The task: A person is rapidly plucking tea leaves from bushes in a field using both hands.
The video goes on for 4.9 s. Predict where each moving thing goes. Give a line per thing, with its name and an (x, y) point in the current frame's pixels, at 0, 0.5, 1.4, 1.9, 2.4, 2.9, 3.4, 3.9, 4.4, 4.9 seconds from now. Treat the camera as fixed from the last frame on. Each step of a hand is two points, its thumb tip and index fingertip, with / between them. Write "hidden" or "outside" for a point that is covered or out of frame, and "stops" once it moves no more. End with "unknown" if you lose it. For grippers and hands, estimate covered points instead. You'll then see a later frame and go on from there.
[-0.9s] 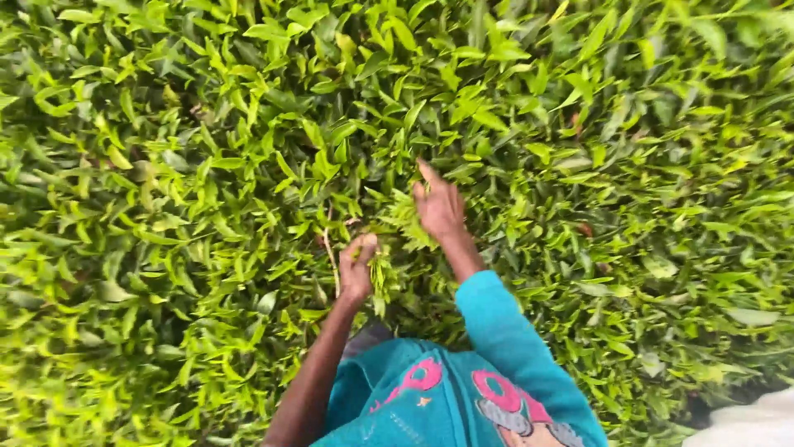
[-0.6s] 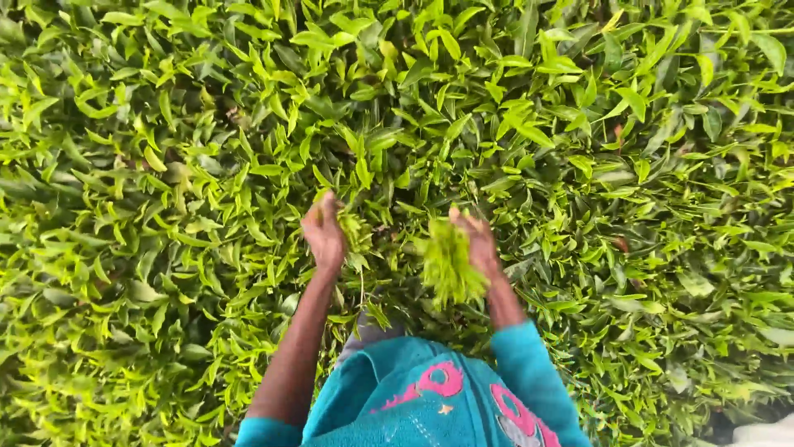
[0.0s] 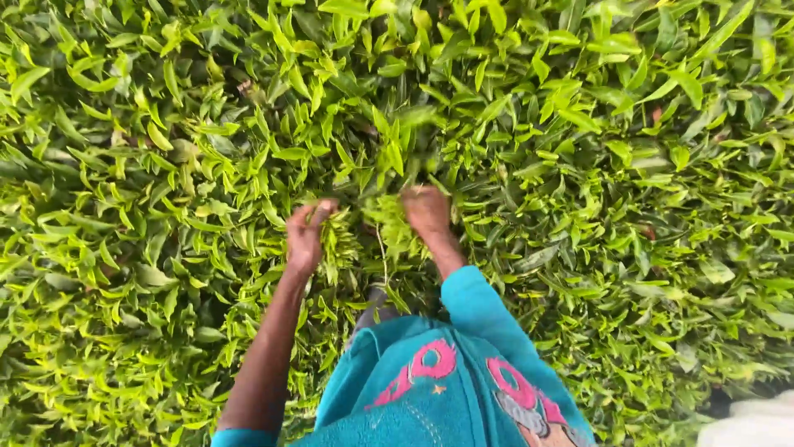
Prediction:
small bunch of tea leaves: (335, 242) (378, 247) (359, 212) (368, 196) (354, 209) (406, 187) (523, 118) (542, 112) (647, 109) (631, 123)
large bunch of tea leaves: (395, 226) (437, 279) (414, 254) (401, 223) (410, 178) (537, 116) (495, 223) (539, 263) (537, 307) (550, 318)
left hand: (324, 203)/(336, 208) (396, 207)/(387, 219) (369, 164)/(370, 170) (386, 127)/(383, 149) (358, 158)/(365, 160) (418, 134)/(426, 123) (550, 57)/(525, 80) (560, 71)/(561, 79) (698, 55)/(668, 52) (667, 81)/(646, 92)
right hand: (401, 193)/(403, 208) (445, 247)/(434, 239) (432, 219)/(440, 207) (409, 189)/(408, 196) (416, 136)/(418, 139) (536, 102)/(517, 108) (530, 188)/(521, 197) (556, 232)/(557, 237) (554, 281)/(550, 282) (565, 304)/(560, 300)

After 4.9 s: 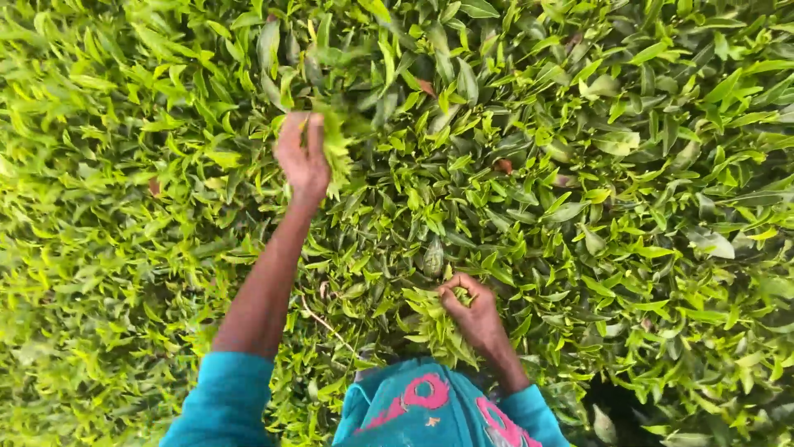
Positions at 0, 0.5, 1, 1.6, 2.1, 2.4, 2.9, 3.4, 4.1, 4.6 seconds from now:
small bunch of tea leaves: (335, 149) (365, 202) (374, 59) (383, 78) (365, 51) (362, 0) (455, 36) (479, 85) hidden hidden
large bunch of tea leaves: (437, 323) (451, 317) (458, 314) (461, 319) (463, 317) (455, 315) (457, 318) (475, 329) (492, 389) outside
left hand: (314, 114)/(322, 125) (365, 150)/(364, 170) (357, 1)/(370, 17) (369, 30)/(371, 8) outside (341, 26)/outside (441, 7)/outside (480, 34)/(443, 33) (444, 412)/(445, 421) outside
right hand: (444, 301)/(439, 299) (469, 284)/(466, 294) (469, 284)/(465, 295) (476, 284)/(470, 293) (480, 286)/(473, 294) (473, 281)/(465, 292) (480, 295)/(469, 306) (492, 298)/(484, 305) (491, 403)/(480, 398) unknown

